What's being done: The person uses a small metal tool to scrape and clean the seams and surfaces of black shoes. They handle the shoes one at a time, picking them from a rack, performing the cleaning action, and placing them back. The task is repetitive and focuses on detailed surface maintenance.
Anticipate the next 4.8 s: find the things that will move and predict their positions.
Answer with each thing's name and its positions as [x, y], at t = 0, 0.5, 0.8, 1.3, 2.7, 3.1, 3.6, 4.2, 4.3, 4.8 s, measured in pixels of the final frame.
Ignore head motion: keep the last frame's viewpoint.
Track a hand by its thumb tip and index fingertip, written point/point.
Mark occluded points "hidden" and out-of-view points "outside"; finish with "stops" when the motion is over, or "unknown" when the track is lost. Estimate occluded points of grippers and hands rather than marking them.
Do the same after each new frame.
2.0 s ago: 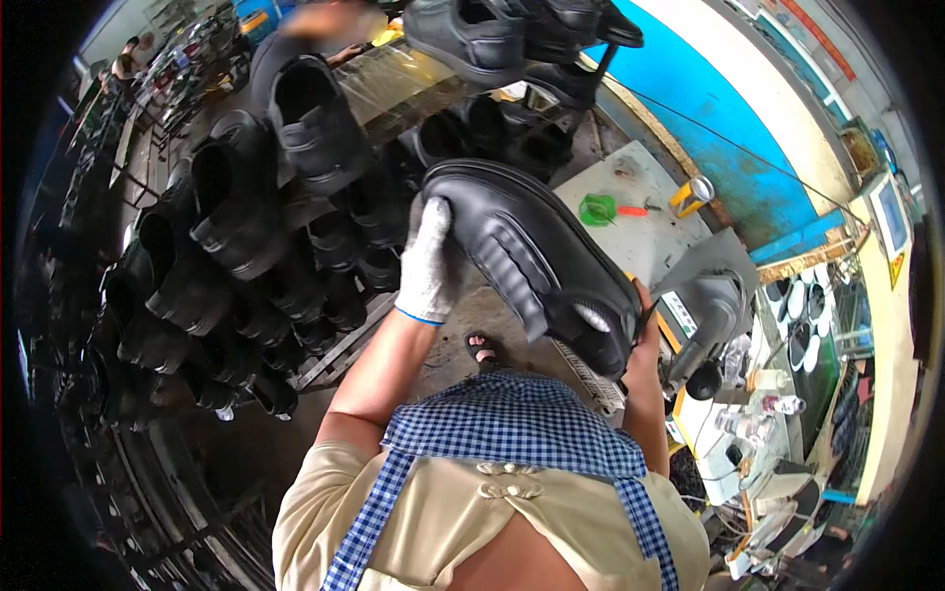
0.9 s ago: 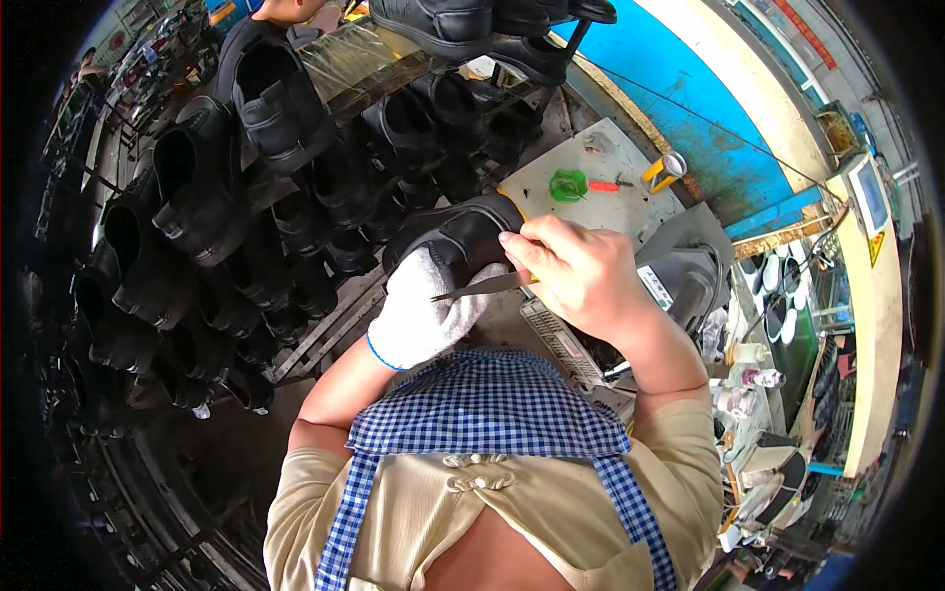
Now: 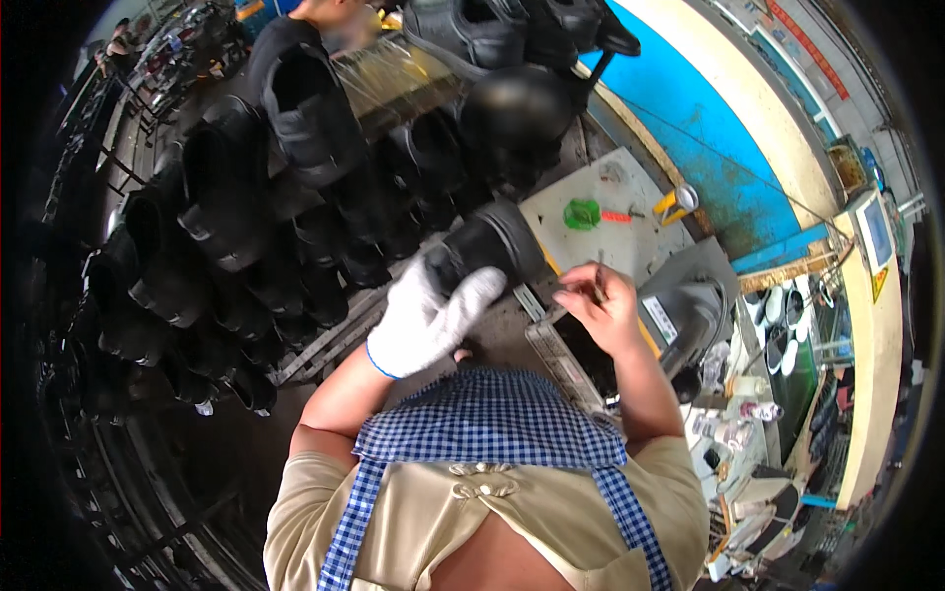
small metal scraping tool: [600, 275] [586, 296] [575, 312] [552, 345] [510, 325] [524, 303] hidden hidden hidden [606, 284]
black leather shoe: [484, 251] [512, 199] [417, 64] [408, 66] stops
black leather shoe: [313, 115] [313, 115] [298, 91] [450, 226] [441, 274] [449, 296] [453, 267] [483, 284] [499, 272] [451, 318]
left hand: [495, 280]/[500, 250] [544, 343]/[583, 310] [339, 128]/[311, 105] [418, 314]/[442, 252] [473, 301]/[484, 271] [496, 313]/[495, 298] [456, 282]/[448, 252] [538, 395]/[543, 371] [516, 382]/[527, 357] [465, 299]/[452, 228]
right hand: [558, 295]/[567, 283] [561, 318]/[609, 248] [441, 131]/[481, 87] [471, 340]/[541, 215] [510, 282]/[501, 273] [522, 321]/[531, 314] [523, 358]/[524, 350] [556, 327]/[527, 325] [577, 329]/[538, 316] [545, 283]/[544, 269]

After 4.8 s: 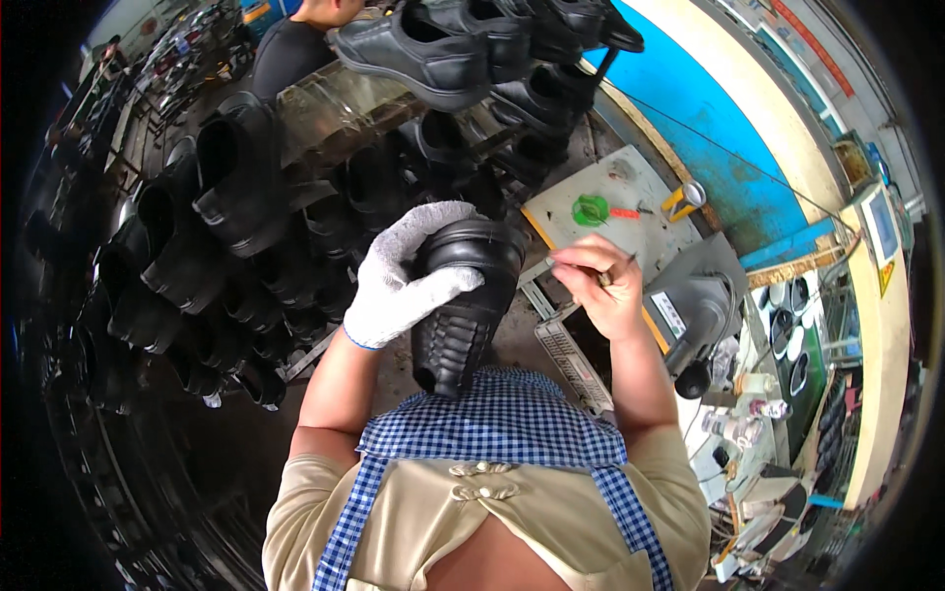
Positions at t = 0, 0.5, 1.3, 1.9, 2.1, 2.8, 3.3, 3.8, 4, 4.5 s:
small metal scraping tool: [616, 270] [514, 342] [592, 292] hidden hidden hidden [571, 280] [475, 351] [468, 349] [525, 367]
black leather shoe: [464, 300] [465, 332] [475, 247] [509, 200] [475, 158] [339, 88] stops
black leather shoe: [241, 174] [241, 174] [241, 174] [241, 174] [241, 174] [317, 197] [458, 284] [425, 275] [423, 284] [470, 287]
left hand: [477, 282]/[464, 214] [510, 321]/[511, 259] [357, 197]/[398, 175] [385, 213]/[411, 173] [356, 261]/[336, 210] [336, 267]/[325, 250] [443, 286]/[468, 260] [474, 318]/[481, 288] [484, 324]/[491, 293] [468, 284]/[482, 273]
right hand: [555, 270]/[555, 255] [558, 301]/[551, 288] [585, 308]/[597, 277] [594, 299]/[580, 251] [556, 249]/[547, 208] [408, 325]/[406, 209] [498, 299]/[507, 245] [522, 312]/[501, 284] [511, 301]/[519, 295] [541, 352]/[549, 341]

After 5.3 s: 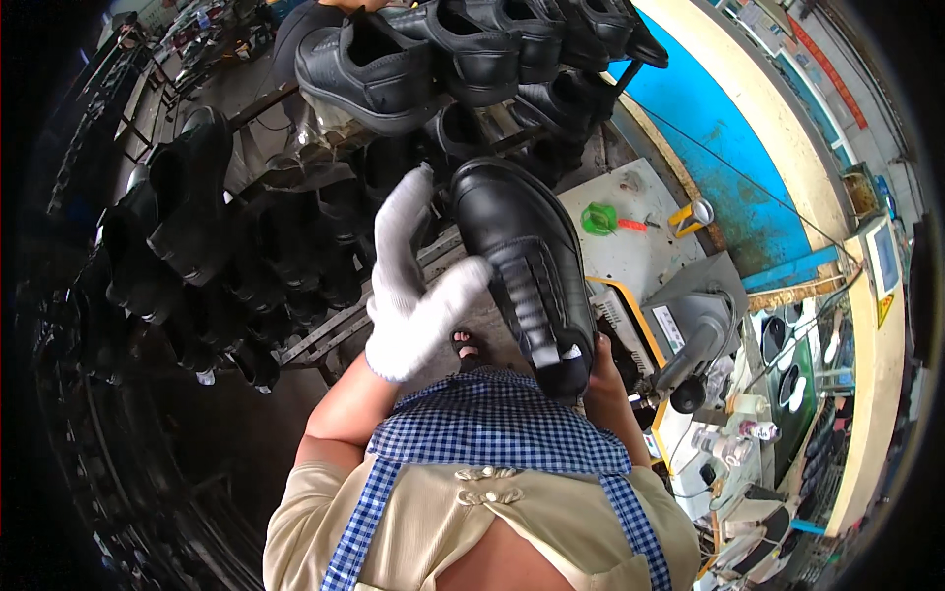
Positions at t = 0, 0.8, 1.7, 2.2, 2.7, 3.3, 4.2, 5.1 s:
small metal scraping tool: hidden [521, 352] [506, 300] [497, 273] [493, 270] [484, 269] [495, 277] [520, 285]
black leather shoe: [524, 273] [466, 342] [481, 334] [461, 322] [449, 326] [445, 321] [432, 323] [453, 330]
left hand: [478, 266]/[437, 186] [516, 340]/[518, 261] [507, 323]/[511, 258] [465, 297]/[460, 233] [455, 302]/[447, 235] [443, 293]/[432, 231] [440, 299]/[422, 237] [471, 316]/[457, 250]
right hand: [599, 333]/[544, 306] [561, 317]/[557, 298] [559, 300]/[561, 289] [539, 297]/[514, 272] [534, 291]/[507, 264] [529, 299]/[499, 269] [552, 297]/[506, 270] [572, 306]/[538, 287]

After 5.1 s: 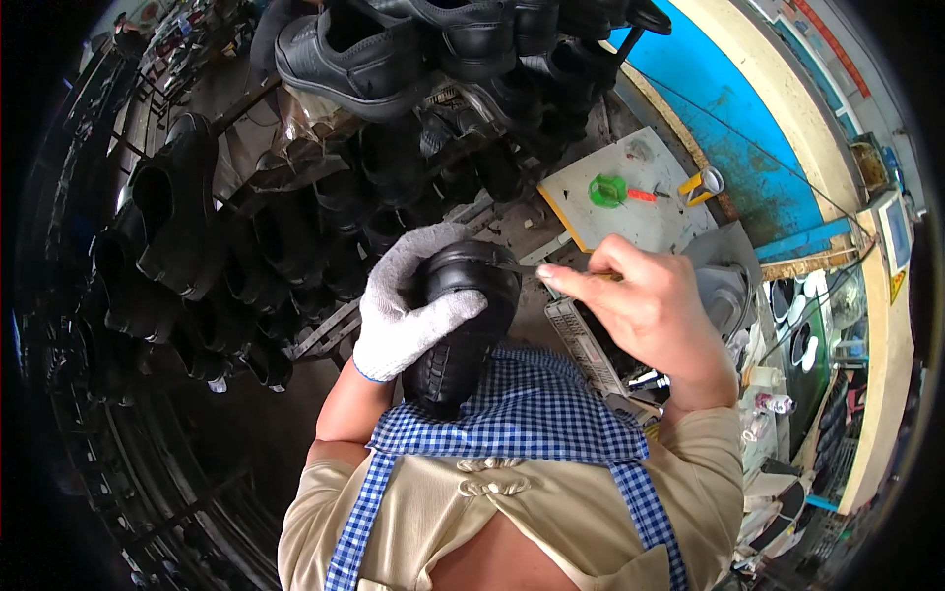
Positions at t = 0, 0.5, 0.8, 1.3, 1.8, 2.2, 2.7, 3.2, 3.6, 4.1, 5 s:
small metal scraping tool: [529, 270] [441, 196] [395, 160] [335, 116] [360, 214] [398, 329] [417, 355] [488, 394] [501, 248] [534, 257] [463, 362]
black leather shoe: [461, 325] [413, 281] [397, 252] [267, 114] stops
black leather shoe: [177, 207] [177, 207] [177, 207] [175, 191] [350, 327] [378, 300] [378, 302] [380, 281] [424, 287] [428, 273] [420, 346]
left hand: [480, 306]/[460, 237] [356, 243]/[355, 185] [278, 212]/[312, 173] [182, 251]/[156, 246] [262, 392]/[293, 325] [380, 341]/[378, 299] [428, 327]/[422, 295] [382, 310]/[383, 282] [483, 349]/[497, 316] [375, 392]/[373, 336] [454, 339]/[446, 264]
right hand: [585, 290]/[548, 272] [530, 323]/[541, 258] [491, 352]/[502, 276] [295, 173]/[324, 100] [387, 395]/[364, 256] [416, 319]/[382, 294] [440, 296]/[442, 289] [509, 372]/[505, 357] [498, 324]/[479, 261] [510, 326]/[491, 271] [485, 304]/[488, 297]

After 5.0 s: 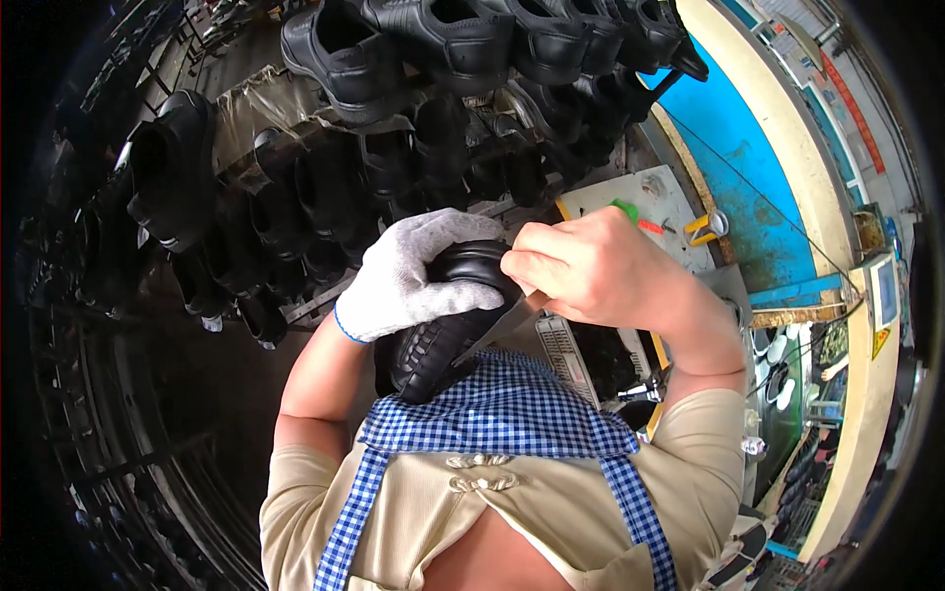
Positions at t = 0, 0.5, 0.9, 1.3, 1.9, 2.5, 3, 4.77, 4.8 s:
small metal scraping tool: [499, 329] [516, 321] [546, 323] [491, 285] [327, 209] hidden hidden [267, 358] [268, 358]
black leather shoe: [447, 315] [468, 318] [457, 290] [381, 242] [243, 112] stops
black leather shoe: [171, 168] [171, 168] [171, 168] [171, 168] [158, 179] [322, 336] [314, 301] [270, 423] [271, 423]
left hand: [494, 306]/[494, 236] [518, 310]/[522, 246] [474, 265]/[466, 199] [286, 180]/[274, 140] [193, 255]/[171, 258] [278, 370]/[302, 330] [414, 378]/[401, 356] [282, 401]/[236, 339] [283, 401]/[238, 339]
right hand: [529, 277]/[535, 269] [554, 286]/[562, 271] [548, 304]/[556, 294] [474, 322]/[453, 300] [319, 145]/[282, 170] [356, 361]/[333, 291] [413, 278]/[391, 285] [320, 352]/[262, 362] [323, 352]/[263, 362]

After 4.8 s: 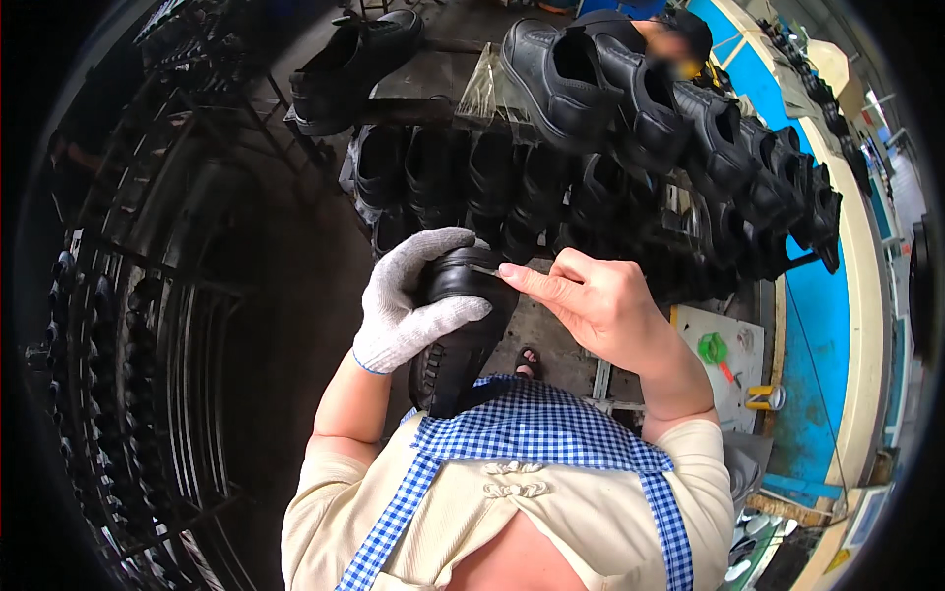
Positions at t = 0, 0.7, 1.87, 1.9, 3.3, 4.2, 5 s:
small metal scraping tool: [498, 273] [524, 290] [459, 167] [460, 166] [464, 244] [410, 348] [349, 274]
black leather shoe: [461, 325] [460, 334] [467, 70] [469, 66] [454, 74] stops
black leather shoe: [354, 69] [354, 69] [359, 47] [360, 53] [385, 312] [364, 323] [315, 289]
left hand: [485, 315]/[466, 239] [478, 322]/[465, 249] [338, 119]/[319, 112] [343, 128]/[326, 120] [389, 323]/[391, 301] [400, 337]/[392, 324] [369, 309]/[348, 279]
right hand: [542, 300]/[504, 273] [553, 308]/[532, 279] [487, 119]/[438, 135] [488, 113]/[440, 127] [454, 243]/[459, 239] [420, 318]/[416, 303] [394, 310]/[361, 280]

